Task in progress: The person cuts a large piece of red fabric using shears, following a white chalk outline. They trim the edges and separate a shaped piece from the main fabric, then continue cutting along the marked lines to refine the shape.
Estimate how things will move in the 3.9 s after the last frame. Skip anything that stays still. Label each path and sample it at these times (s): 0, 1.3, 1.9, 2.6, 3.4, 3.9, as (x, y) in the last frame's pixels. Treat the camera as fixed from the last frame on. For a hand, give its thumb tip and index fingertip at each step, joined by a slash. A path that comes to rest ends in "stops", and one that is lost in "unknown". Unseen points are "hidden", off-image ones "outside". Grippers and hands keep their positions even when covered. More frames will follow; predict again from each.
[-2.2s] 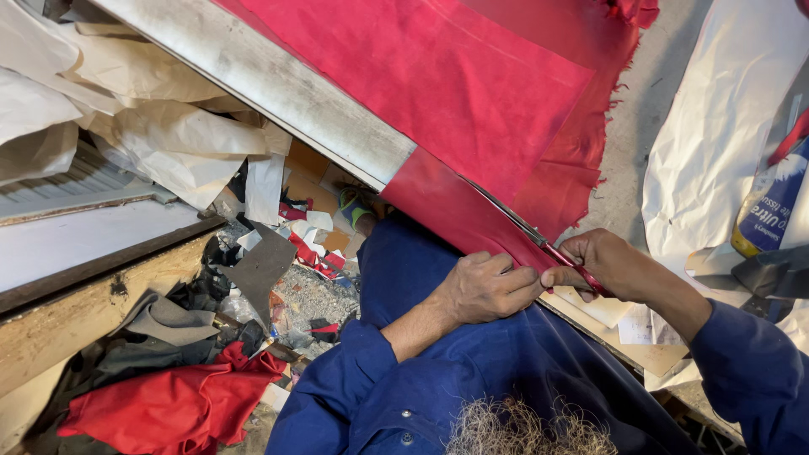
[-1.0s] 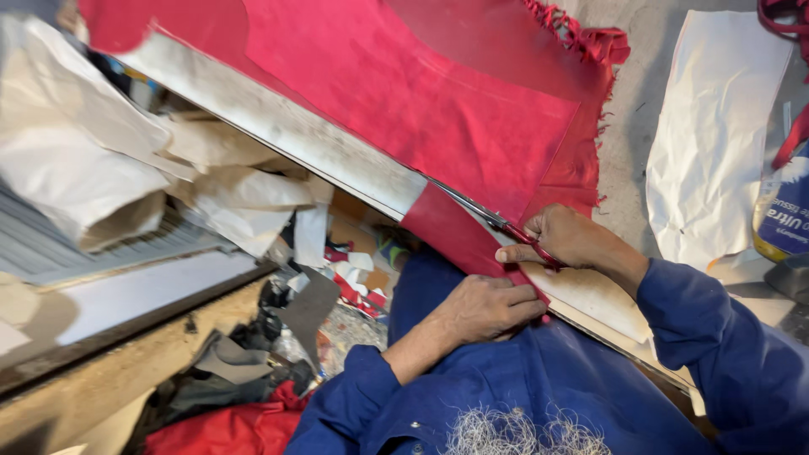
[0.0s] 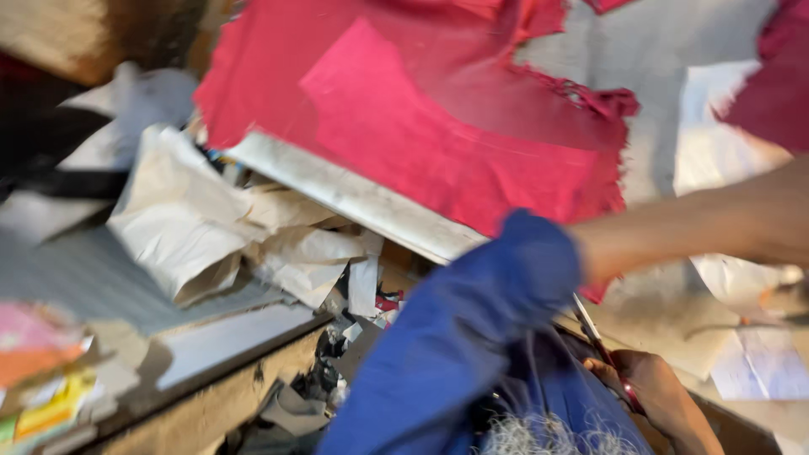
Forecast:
red-handled shears: (599, 348) (535, 338) (541, 322) (567, 274) (592, 249) (683, 198)
left hand: (742, 224)/(787, 221) (483, 222)/(503, 184) (481, 225)/(502, 183) (481, 223)/(504, 183) (483, 219)/(500, 177) (457, 165)/(419, 138)
right hand: (584, 360)/(597, 379) (511, 353)/(509, 373) (513, 330)/(516, 355) (539, 287)/(539, 313) (575, 268)/(578, 300) (705, 227)/(737, 242)

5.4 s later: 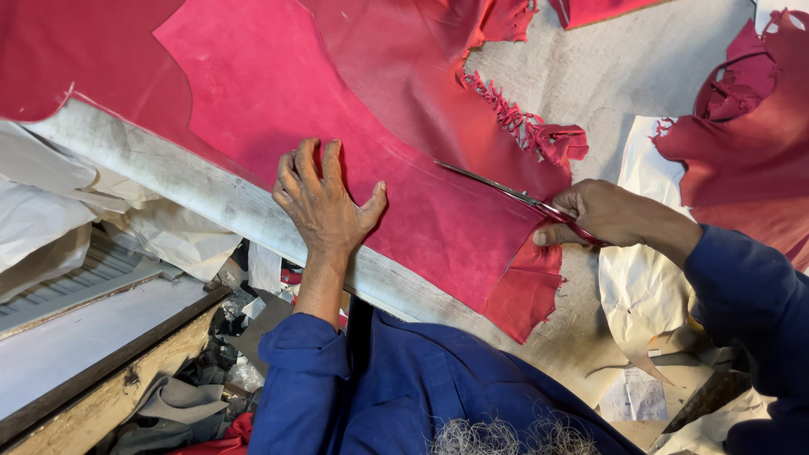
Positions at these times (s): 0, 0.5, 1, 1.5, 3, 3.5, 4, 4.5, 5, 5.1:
red-handled shears: (531, 202) (499, 192) (463, 180) (431, 170) (378, 128) (386, 133) (372, 117) (391, 105) (390, 82) (386, 83)
left hand: (381, 185)/(336, 143) (382, 185)/(338, 143) (383, 185)/(337, 143) (383, 184)/(336, 141) (361, 170)/(334, 134) (307, 67)/(302, 16) (301, 60)/outside (313, 72)/(293, 5) (321, 77)/(300, 8) (320, 76)/(298, 9)
right hand: (538, 245)/(569, 242) (501, 235)/(533, 234) (465, 223)/(514, 224) (426, 205)/(473, 220) (368, 146)/(401, 177) (374, 162)/(404, 192) (357, 147)/(381, 178) (382, 130)/(404, 161) (383, 120)/(408, 136) (377, 121)/(401, 137)

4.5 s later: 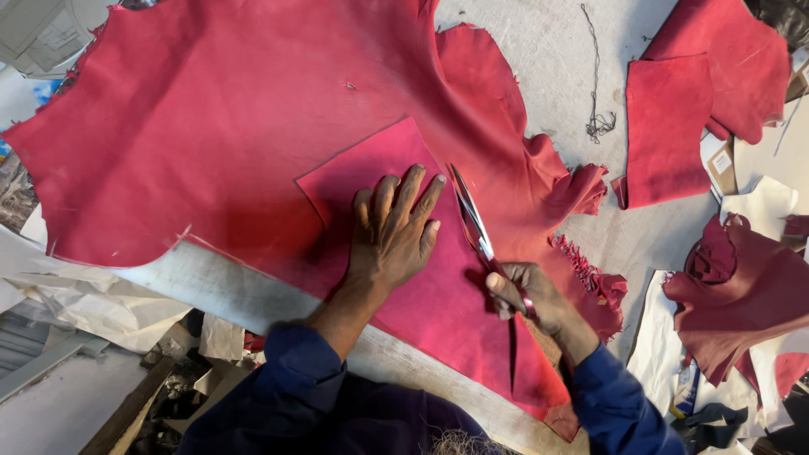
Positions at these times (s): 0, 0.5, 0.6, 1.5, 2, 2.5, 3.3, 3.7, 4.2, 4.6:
red-handled shears: (488, 253) (485, 231) (483, 232) (452, 200) (496, 304) (389, 416) (274, 354) (281, 354) (313, 340) (301, 333)
left hand: (436, 226)/(439, 177) (436, 228)/(438, 177) (437, 227)/(436, 177) (433, 231)/(421, 180) (432, 221)/(419, 185) (367, 202)/(405, 182) (364, 229)/(416, 194) stops
right hand: (485, 277)/(495, 300) (485, 267)/(498, 278) (479, 268)/(493, 279) (441, 231)/(456, 249) (494, 338)/(487, 353) outside (246, 392)/(236, 397) (254, 392)/(244, 411) (291, 375)/(292, 395) (295, 374)/(281, 392)

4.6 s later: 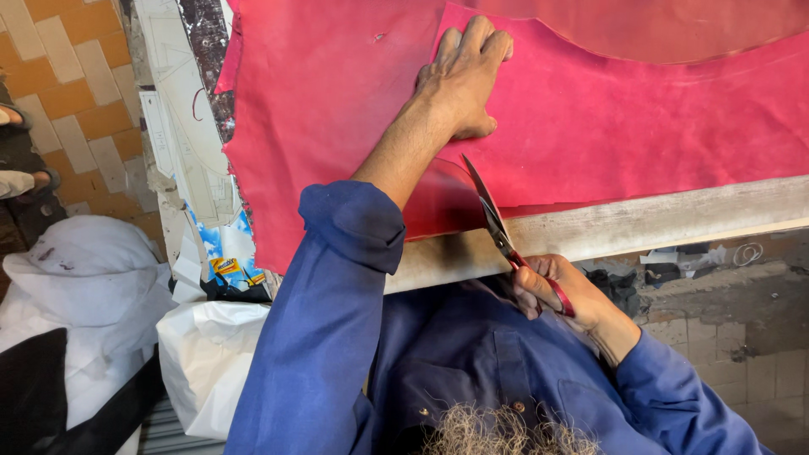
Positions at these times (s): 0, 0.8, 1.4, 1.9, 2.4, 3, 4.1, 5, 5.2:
red-handled shears: (503, 244) (525, 227) (522, 194) (502, 180) (505, 197) (480, 276) (401, 209) (400, 193) (408, 168)
large red leather hide: (354, 76) (354, 76) (354, 76) (354, 76) (354, 76) (367, 22) (329, 17) stops
left hand: (479, 127)/(502, 58) (476, 126)/(500, 57) (481, 129)/(500, 55) (481, 130)/(497, 58) (475, 129)/(495, 59) (434, 270)/(434, 184) (373, 201)/(367, 194) (361, 201)/(359, 192) (359, 201)/(356, 192)
right hand: (524, 274)/(524, 294) (539, 260)/(565, 272) (561, 228)/(546, 224) (513, 217)/(537, 218) (519, 238)/(557, 228) (492, 309)/(506, 324) (385, 230)/(379, 266) (386, 208)/(374, 241) (393, 189)/(383, 224)

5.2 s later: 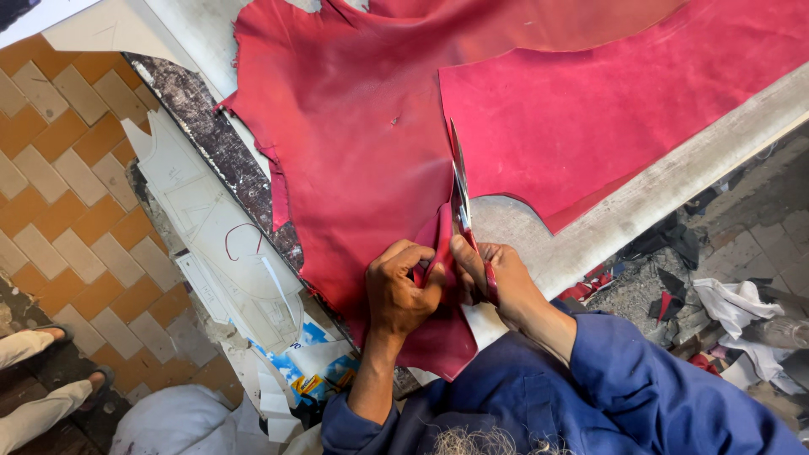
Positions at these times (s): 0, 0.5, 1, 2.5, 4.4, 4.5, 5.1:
red-handled shears: (464, 215) (458, 195) (455, 169) outside outside stops
large red leather hide: (373, 124) (372, 120) (373, 120) outside outside stops
shaped pink-red leather panel: (619, 104) (619, 104) (619, 104) (619, 104) outside outside (503, 54)
left hand: (437, 264)/(431, 258) (435, 266)/(429, 258) (432, 267)/(429, 256) outside unknown
right hand: (460, 239)/(465, 275) (455, 216)/(464, 253) (448, 181)/(458, 222) (803, 130)/(796, 144) outside outside (655, 107)/(666, 72)

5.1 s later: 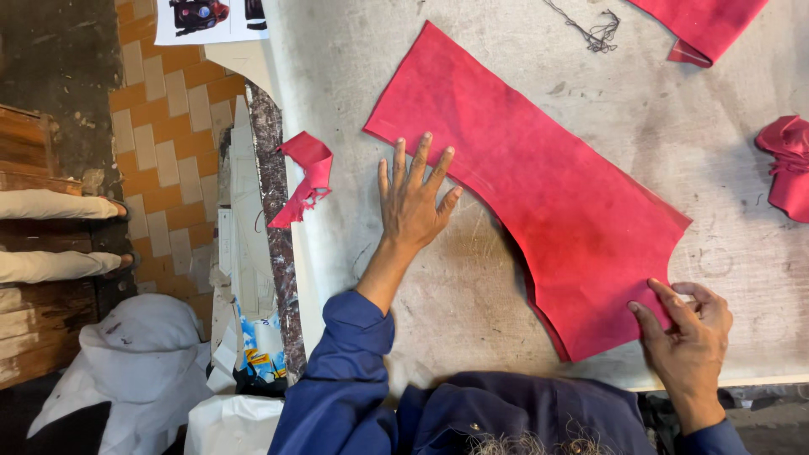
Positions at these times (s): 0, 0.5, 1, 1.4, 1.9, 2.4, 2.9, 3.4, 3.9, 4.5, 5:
shaped pink-red leather panel: (537, 196) (527, 180) (525, 184) (528, 187) (538, 189) (536, 195) (533, 182) (535, 185) (533, 188) (530, 186) (526, 183)
left hand: (464, 186)/(453, 145) (475, 198)/(458, 152) (482, 197)/(456, 149) (538, 275)/(544, 220) (540, 274)/(542, 215) (524, 246)/(506, 183) (526, 259)/(506, 187) stops
right hand: (629, 308)/(650, 286) (646, 315)/(674, 292) (636, 328)/(663, 306) (679, 333)/(687, 325) (670, 331)/(683, 324) (663, 320)/(675, 317) (654, 324)/(672, 315) (661, 323)/(681, 319) (656, 315)/(676, 308) (625, 335)/(673, 324) (673, 329)/(710, 325)

